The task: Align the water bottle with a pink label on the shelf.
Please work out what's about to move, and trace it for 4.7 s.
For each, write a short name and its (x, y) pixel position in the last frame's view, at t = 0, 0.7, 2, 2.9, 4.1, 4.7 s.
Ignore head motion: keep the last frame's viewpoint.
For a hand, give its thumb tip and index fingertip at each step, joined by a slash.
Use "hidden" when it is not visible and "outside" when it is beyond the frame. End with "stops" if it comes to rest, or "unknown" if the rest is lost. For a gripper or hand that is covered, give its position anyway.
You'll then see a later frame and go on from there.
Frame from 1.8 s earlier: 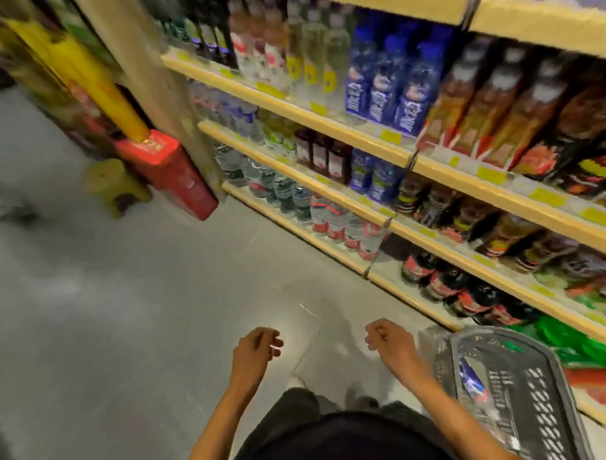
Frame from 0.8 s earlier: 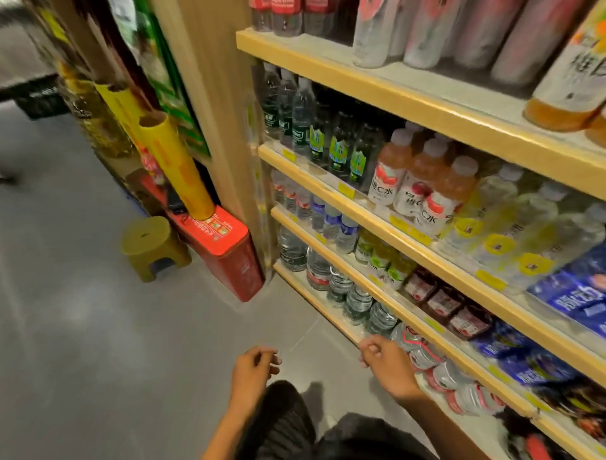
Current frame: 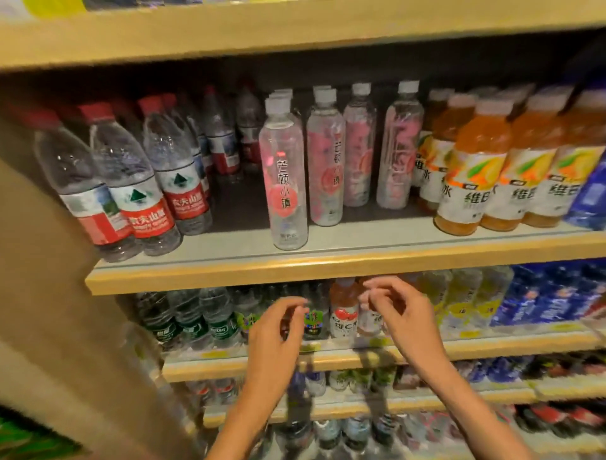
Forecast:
clear water bottle with pink label: (326, 159) (326, 158) (352, 195) (378, 186) (394, 190) (411, 169)
left hand: (303, 307)/(313, 304) (338, 259)/(329, 250) (377, 131)/(361, 133) (339, 112)/(364, 127) (359, 153)/(375, 177) (356, 251)/(342, 244)
right hand: (369, 292)/(363, 289) (313, 207)/(339, 218) (323, 268)/(347, 232) (352, 246)/(362, 220) (365, 229)/(381, 206) (381, 204)/(415, 188)

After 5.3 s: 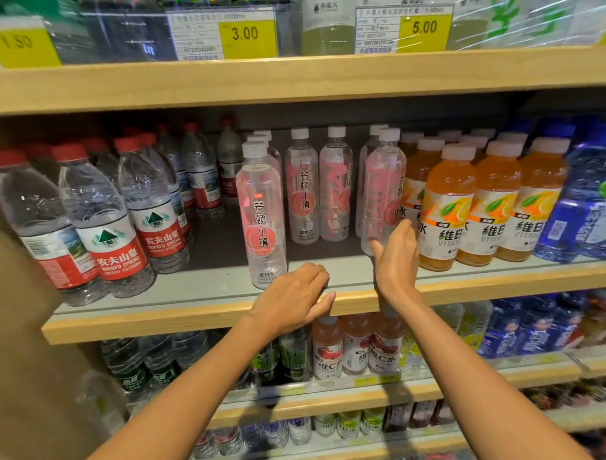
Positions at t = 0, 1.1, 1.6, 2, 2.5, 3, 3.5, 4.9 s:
clear water bottle with pink label: (335, 185) (338, 181) (343, 197) (377, 208) (398, 267) (515, 317) (406, 240) (394, 231)
left hand: (336, 290)/(323, 280) (334, 290)/(319, 281) (335, 292)/(318, 282) (321, 262)/(324, 263) (371, 190)/(350, 196) (370, 177)/(401, 186) (340, 164)/(340, 174) (357, 161)/(382, 183)
right hand: (376, 240)/(398, 227) (320, 220)/(346, 207) (319, 240)/(334, 245) (336, 244)/(365, 221) (322, 303)/(350, 262) (389, 291)/(309, 305) (336, 284)/(334, 268) (345, 277)/(362, 243)

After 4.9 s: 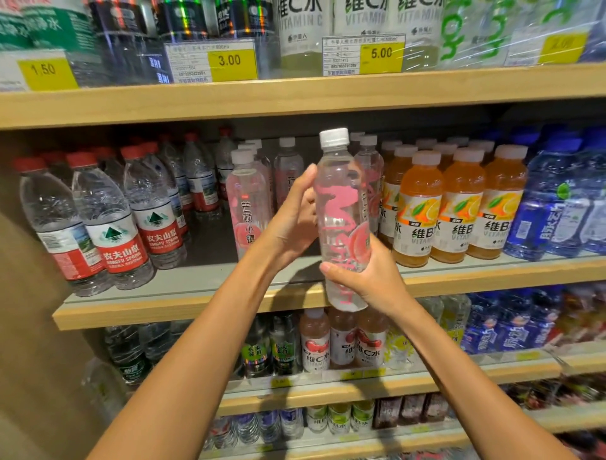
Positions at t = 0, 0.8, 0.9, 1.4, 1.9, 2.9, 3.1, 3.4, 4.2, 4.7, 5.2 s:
clear water bottle with pink label: (343, 221) (377, 213) (377, 211) (374, 202) stops
clear water bottle with pink label: (288, 173) (288, 173) (288, 173) (288, 173) (288, 173) (286, 220) (263, 232) (263, 242) (291, 227) (276, 241) (282, 256)
left hand: (325, 166)/(352, 185) (337, 284)/(326, 273) (336, 285)/(326, 274) (334, 285)/(325, 273) (233, 285)/(229, 280) (248, 214)/(249, 210) (280, 189)/(267, 186) (288, 200)/(287, 196) (271, 180)/(286, 193) (278, 186)/(289, 192) (283, 195)/(319, 204)
right hand: (319, 267)/(335, 238) (356, 253)/(392, 230) (358, 250)/(394, 231) (361, 239)/(395, 220) (297, 232)/(310, 228) (273, 268)/(295, 242) (249, 299)/(274, 264) (259, 291)/(258, 269) (273, 284)/(294, 256) (272, 301)/(277, 271) (267, 303)/(273, 283)

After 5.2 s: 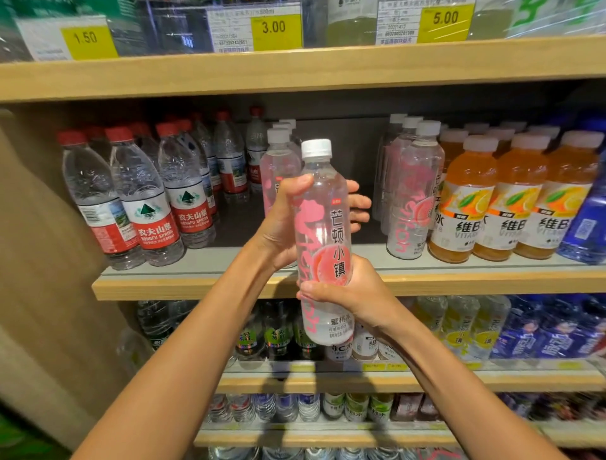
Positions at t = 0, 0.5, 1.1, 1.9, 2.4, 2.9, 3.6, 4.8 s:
clear water bottle with pink label: (323, 243) (356, 194) (349, 179) (335, 154) stops
clear water bottle with pink label: (277, 175) (277, 175) (277, 175) (274, 203) (270, 224) (302, 284) (320, 225) (335, 208)
left hand: (327, 177)/(362, 189) (261, 259)/(258, 256) (256, 264)/(255, 264) (244, 252)/(247, 250) (307, 169)/(287, 162) (307, 171)/(346, 175) (323, 163)/(316, 171) (295, 210)/(302, 212)
right hand: (300, 290)/(306, 269) (329, 220)/(351, 210) (325, 210)/(352, 197) (264, 234)/(295, 216) (258, 268)/(289, 233) (302, 295)/(255, 288) (294, 264)/(319, 235) (314, 250)/(333, 233)

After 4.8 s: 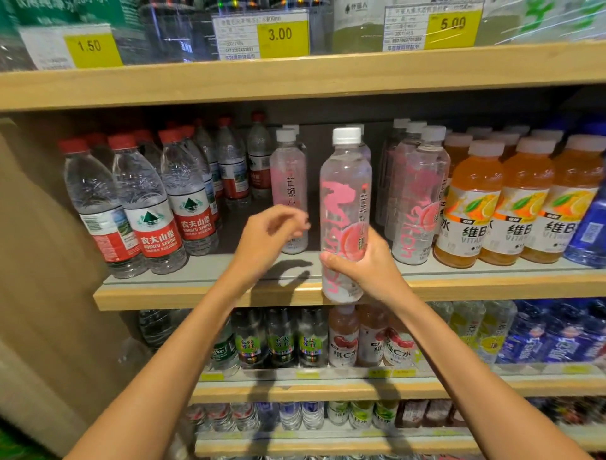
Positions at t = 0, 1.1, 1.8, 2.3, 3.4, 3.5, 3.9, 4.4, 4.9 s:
clear water bottle with pink label: (345, 216) (357, 186) (354, 185) (351, 180) stops
clear water bottle with pink label: (289, 188) (289, 188) (289, 188) (289, 190) (294, 224) (298, 228) (318, 222) (306, 210) (305, 225)
left hand: (300, 216)/(307, 219) (283, 274)/(277, 272) (282, 274)/(277, 271) (275, 278)/(268, 275) (290, 152)/(317, 155) (287, 154)/(326, 158) (309, 155)/(327, 170) (320, 152)/(303, 162) (310, 157)/(328, 163)
right hand: (321, 257)/(340, 240) (338, 215)/(362, 212) (344, 218)/(363, 212) (272, 223)/(300, 210) (310, 274)/(264, 276) (307, 275)/(261, 277) (304, 276)/(295, 256) (287, 269)/(319, 239) (303, 278)/(295, 252)

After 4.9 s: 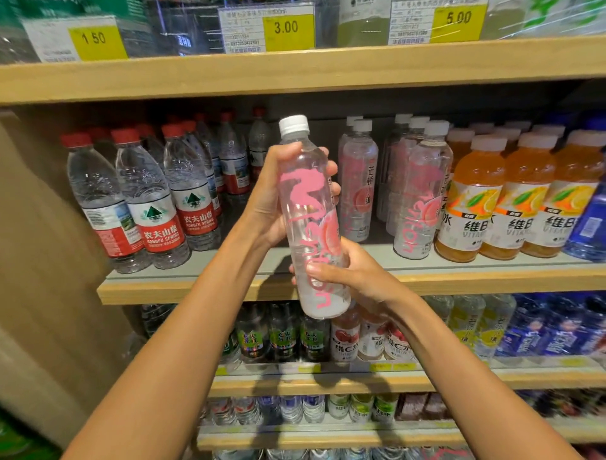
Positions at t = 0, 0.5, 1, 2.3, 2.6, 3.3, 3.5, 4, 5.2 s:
clear water bottle with pink label: (311, 218) (354, 201) (367, 198) stops
clear water bottle with pink label: (303, 128) (303, 128) (303, 128) (289, 173) (294, 178) (310, 219) (314, 230) (351, 231) (316, 216)
left hand: (316, 150)/(333, 157) (300, 213)/(306, 214) (289, 268)/(281, 265) (281, 267)/(268, 269) (282, 268)/(269, 268) (325, 168)/(299, 170) (324, 174)/(310, 177) (326, 161)/(356, 167) (302, 139)/(332, 157)
right hand: (307, 271)/(299, 245) (330, 241)/(345, 221) (337, 233)/(369, 213) (274, 210)/(299, 198) (282, 214)/(302, 203) (288, 276)/(315, 249) (287, 282)/(306, 251) (320, 289)/(286, 277) (320, 270)/(291, 253)

